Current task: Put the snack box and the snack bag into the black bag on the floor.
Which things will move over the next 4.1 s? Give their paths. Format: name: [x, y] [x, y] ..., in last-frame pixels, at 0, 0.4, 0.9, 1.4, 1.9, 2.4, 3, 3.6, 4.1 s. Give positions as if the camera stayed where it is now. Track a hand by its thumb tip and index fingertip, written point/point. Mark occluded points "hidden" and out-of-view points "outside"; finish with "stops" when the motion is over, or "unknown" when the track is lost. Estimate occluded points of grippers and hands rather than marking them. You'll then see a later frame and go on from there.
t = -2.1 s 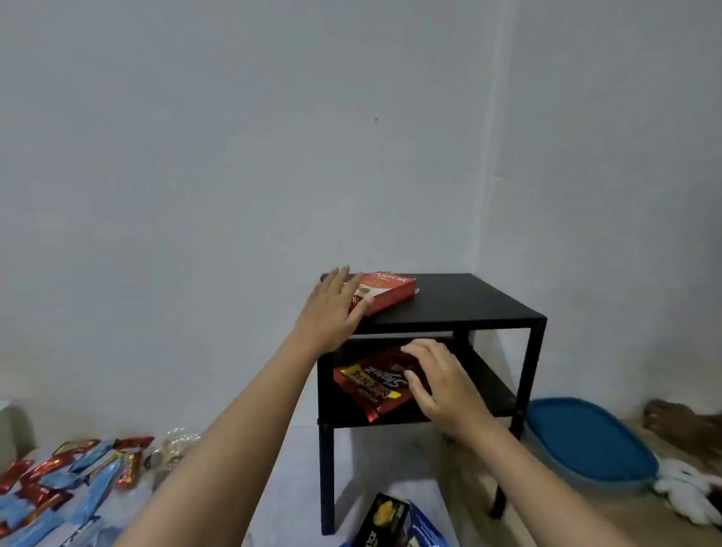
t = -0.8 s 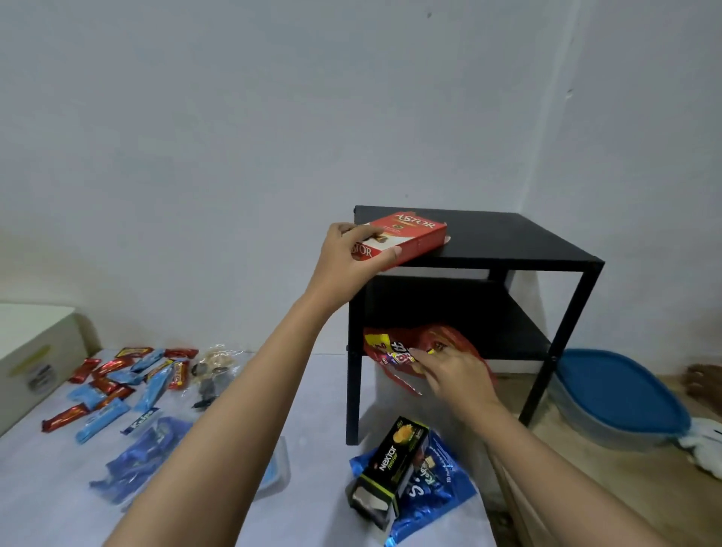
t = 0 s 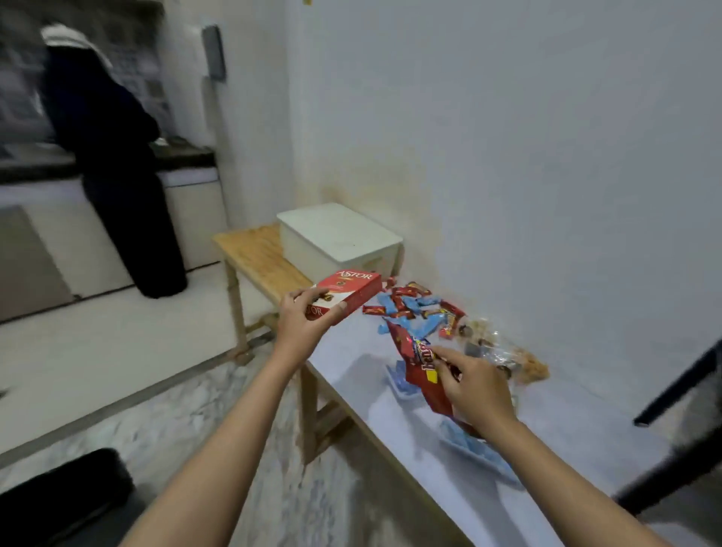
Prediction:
red Astor snack box: [344, 293] [135, 354] outside [17, 517] outside outside hidden hidden hidden
dark red snack bag: [421, 365] [263, 343] [133, 429] [96, 493] [104, 533] stops
left hand: [341, 307]/[328, 292] [129, 359]/[115, 353] outside outside outside [19, 372]/[17, 362] [365, 337]/[367, 321] outside/[640, 518] outside
right hand: [432, 360]/[423, 344] [248, 323]/[242, 316] [83, 392]/[79, 390] [41, 454]/[37, 455] [62, 474]/[65, 473] [101, 355]/[110, 348] [420, 363]/[428, 352] outside outside

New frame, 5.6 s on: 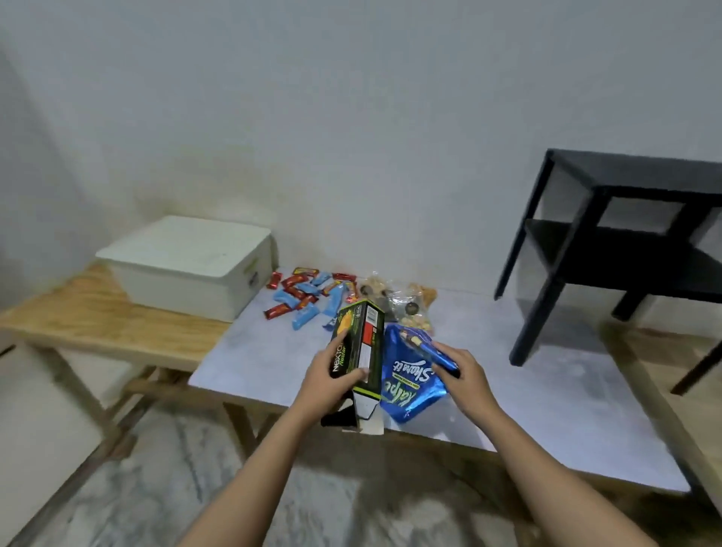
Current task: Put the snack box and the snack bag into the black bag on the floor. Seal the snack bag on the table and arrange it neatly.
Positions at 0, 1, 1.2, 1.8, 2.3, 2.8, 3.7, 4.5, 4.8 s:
black Nextar snack box: [358, 361] outside outside outside outside hidden hidden hidden hidden
blue Kalpa snack bag: [411, 373] outside outside outside outside hidden hidden hidden hidden
left hand: [368, 369]/[351, 327] outside outside outside outside outside [295, 313]/[287, 299] [396, 291]/[393, 279] [395, 295]/[393, 291]
right hand: [437, 368]/[435, 345] outside outside outside outside outside [350, 327]/[350, 305] [427, 291]/[428, 284] [420, 292]/[422, 285]

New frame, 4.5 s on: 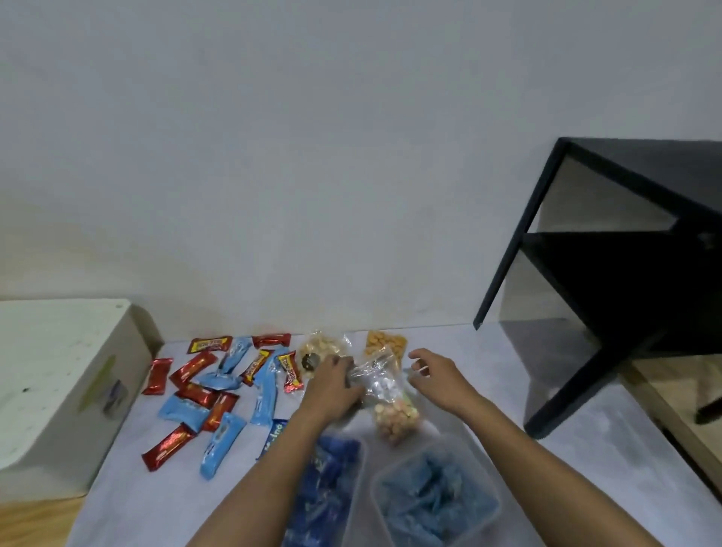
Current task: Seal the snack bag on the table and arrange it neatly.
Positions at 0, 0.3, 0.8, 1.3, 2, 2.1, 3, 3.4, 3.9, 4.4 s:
clear bag of pastel snacks: [391, 406] [391, 403] [390, 382] [404, 308] [395, 305] [394, 302] [394, 317] [401, 314] [408, 317] [409, 320]
left hand: [364, 383]/[353, 356] [359, 375]/[353, 365] [367, 357]/[366, 356] [374, 266]/[377, 267] [382, 250]/[386, 253] [381, 250]/[384, 254] [399, 266]/[402, 268] [402, 263]/[399, 270] [402, 265]/[405, 268] [408, 266]/[408, 270]
right hand: [412, 375]/[407, 356] [393, 361]/[391, 344] [402, 344]/[404, 346] [429, 267]/[433, 268] [427, 267]/[429, 269] [426, 267]/[428, 269] [412, 271]/[411, 276] stops

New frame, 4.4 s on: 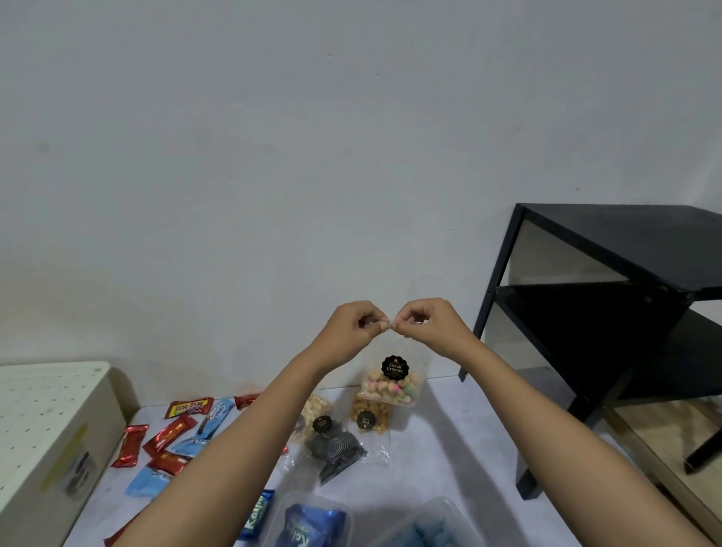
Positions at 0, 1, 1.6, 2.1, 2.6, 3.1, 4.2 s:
clear bag of pastel snacks: [391, 376] [391, 380] [380, 375] [374, 393] [379, 399] [389, 413] [390, 451]
left hand: [388, 322]/[389, 326] [377, 334]/[381, 322] [369, 326]/[373, 320] [374, 338]/[380, 335] [379, 348]/[385, 345] [388, 368]/[395, 363] [383, 406]/[394, 394]
right hand: [392, 325]/[395, 331] [419, 339]/[412, 331] [424, 340]/[420, 335] [410, 360]/[411, 358] [406, 364]/[406, 367] [407, 379]/[410, 380] [413, 418]/[405, 420]

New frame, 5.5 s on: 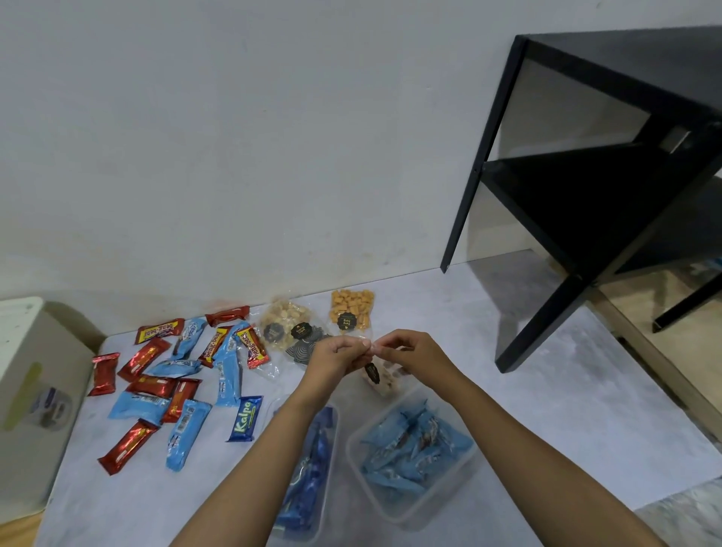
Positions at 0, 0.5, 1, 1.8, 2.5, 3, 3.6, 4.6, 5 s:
clear bag of pastel snacks: [381, 376] [383, 378] [377, 380] [398, 337] [409, 273] stops
clear bag of dark cookies: [305, 343] [305, 343] [305, 343] [305, 343] [305, 343] [305, 343] [305, 343] [331, 337] [379, 346]
left hand: [368, 344]/[374, 349] [368, 349]/[372, 351] [367, 350]/[370, 350] [394, 335]/[365, 295] [397, 278]/[378, 252] [381, 284]/[370, 261] [271, 328]/[249, 319] [293, 303]/[283, 290] [339, 318]/[338, 310]
right hand: [373, 347]/[373, 348] [384, 352]/[378, 353] [390, 367]/[381, 353] [421, 311]/[417, 305] [424, 239]/[427, 235] [429, 246]/[430, 234] [314, 309]/[311, 299] [357, 297]/[360, 292] [411, 316]/[412, 314]

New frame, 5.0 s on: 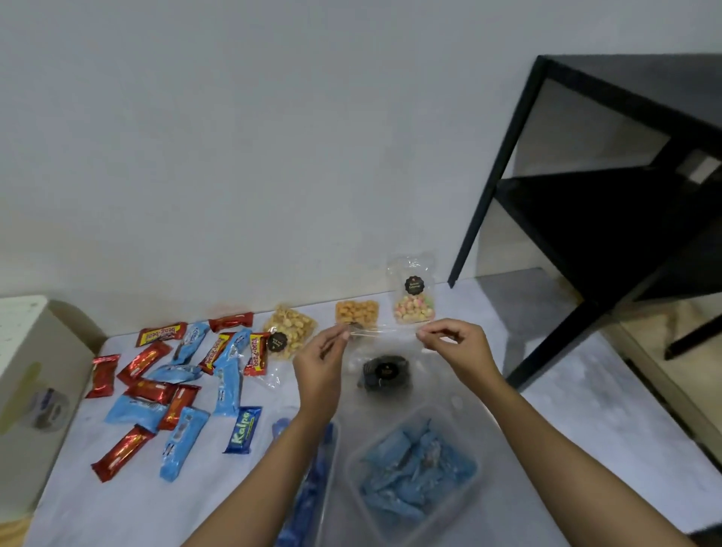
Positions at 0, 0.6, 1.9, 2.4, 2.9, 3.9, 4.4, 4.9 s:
clear bag of dark cookies: [385, 365] [390, 371] [393, 378] [402, 382] [398, 388] [386, 392] [390, 391] [383, 383]
left hand: [345, 335]/[345, 326] [350, 338]/[359, 341] [357, 336]/[363, 339] [373, 339]/[380, 342] [376, 348]/[379, 353] [368, 353]/[368, 355] [377, 354]/[376, 349] [365, 344]/[366, 337]
right hand: [420, 336]/[420, 333] [423, 341]/[425, 344] [406, 347]/[414, 351] [403, 346]/[405, 349] [388, 352]/[393, 358] [391, 357]/[387, 353] [396, 347]/[391, 350] [414, 340]/[408, 349]

